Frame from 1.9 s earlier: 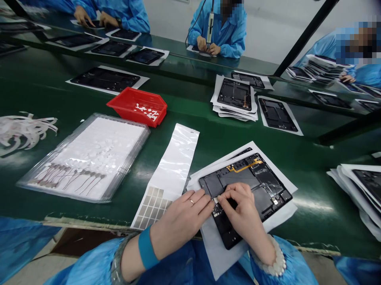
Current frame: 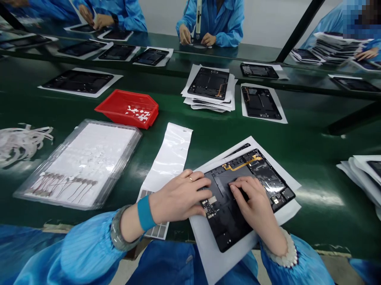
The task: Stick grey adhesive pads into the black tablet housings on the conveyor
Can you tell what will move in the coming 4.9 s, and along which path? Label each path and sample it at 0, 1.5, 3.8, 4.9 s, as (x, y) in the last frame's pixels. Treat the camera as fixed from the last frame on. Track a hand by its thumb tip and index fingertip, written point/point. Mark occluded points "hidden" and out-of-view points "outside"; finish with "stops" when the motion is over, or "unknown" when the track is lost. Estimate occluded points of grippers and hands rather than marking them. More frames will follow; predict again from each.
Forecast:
black tablet housing on white paper: (261, 103) (261, 103) (223, 96) (350, 41)
stack of tablet housings with paper sheets: (210, 86) (200, 79) (320, 134) (314, 135)
left hand: (205, 212)/(207, 197) (191, 78)/(191, 84) (207, 97)/(202, 95) unknown
right hand: (234, 187)/(230, 189) (212, 73)/(208, 78) (330, 146)/(320, 143) (274, 124)/(252, 131)

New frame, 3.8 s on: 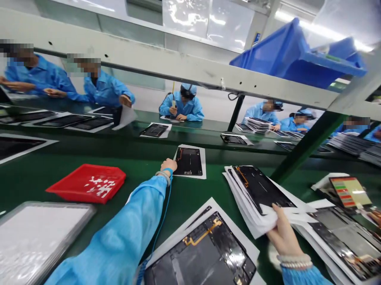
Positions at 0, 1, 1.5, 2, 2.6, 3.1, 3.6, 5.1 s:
black tablet housing on white paper: (189, 162) (223, 164) outside outside stops
white sheet of grey adhesive pads: (118, 262) (118, 262) (118, 262) (135, 256) (132, 265) (108, 281) stops
left hand: (176, 163)/(172, 161) (180, 152)/(195, 137) (164, 248)/(171, 240) outside outside outside outside outside
right hand: (268, 203)/(264, 199) (217, 195)/(205, 200) outside unknown

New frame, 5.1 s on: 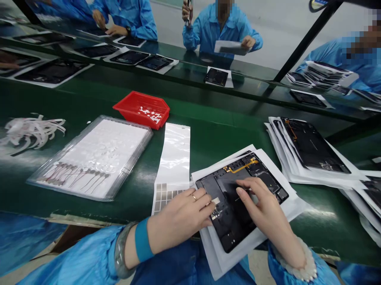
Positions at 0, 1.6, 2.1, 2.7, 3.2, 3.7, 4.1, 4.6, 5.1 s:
thin cable with grey tab: hidden hidden hidden (99, 172) (111, 174) (123, 180) (155, 172) (216, 203) (246, 195)
left hand: (210, 221)/(213, 206) (210, 212)/(220, 199) (112, 187)/(124, 186) (82, 176)/(95, 187) (95, 191)/(114, 180) (113, 182)/(125, 181) (104, 159)/(120, 150) (214, 202)/(213, 213) (221, 217)/(227, 210)

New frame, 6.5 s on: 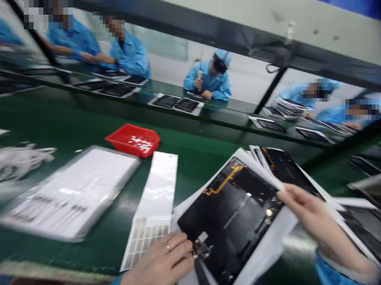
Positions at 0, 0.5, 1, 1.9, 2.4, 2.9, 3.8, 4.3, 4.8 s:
black tablet housing on white paper: (231, 218) (179, 133) stops
thin cable with grey tab: hidden hidden (77, 211) (55, 220) (67, 220) (72, 223) (82, 209) (132, 206) (226, 237)
left hand: (185, 258)/(194, 264) (29, 212)/(41, 210) (71, 211)/(70, 213) (58, 222)/(74, 229) (60, 223)/(69, 223) (58, 233)/(78, 221) (68, 217)/(78, 213) (120, 219)/(128, 207) (195, 263)/(199, 248)

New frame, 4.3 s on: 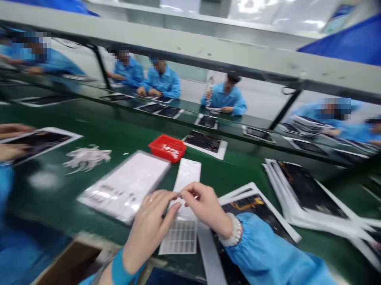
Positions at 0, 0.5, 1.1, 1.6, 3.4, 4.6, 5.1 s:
thin cable with grey tab: (180, 195) (252, 235) (247, 235) (245, 233) hidden hidden hidden
thin cable with grey tab: hidden hidden hidden hidden hidden (146, 200) (201, 217)
left hand: (174, 202)/(177, 195) (227, 250)/(228, 241) (223, 250)/(226, 249) (213, 244)/(223, 247) (138, 196)/(134, 197) (135, 196)/(142, 195) (198, 222)/(200, 227)
right hand: (185, 194)/(182, 198) (278, 238)/(279, 247) (283, 247)/(284, 254) (299, 225)/(299, 235) unknown

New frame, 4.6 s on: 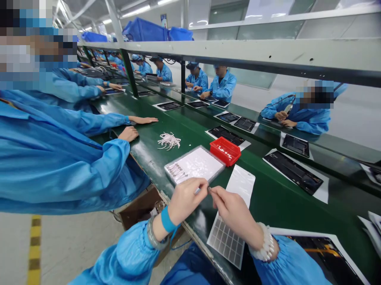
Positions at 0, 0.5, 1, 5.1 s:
thin cable with grey tab: (209, 189) (260, 234) (315, 284) hidden
left hand: (202, 182)/(205, 184) (258, 237)/(258, 243) outside unknown
right hand: (213, 193)/(213, 204) (262, 238)/(260, 241) outside unknown

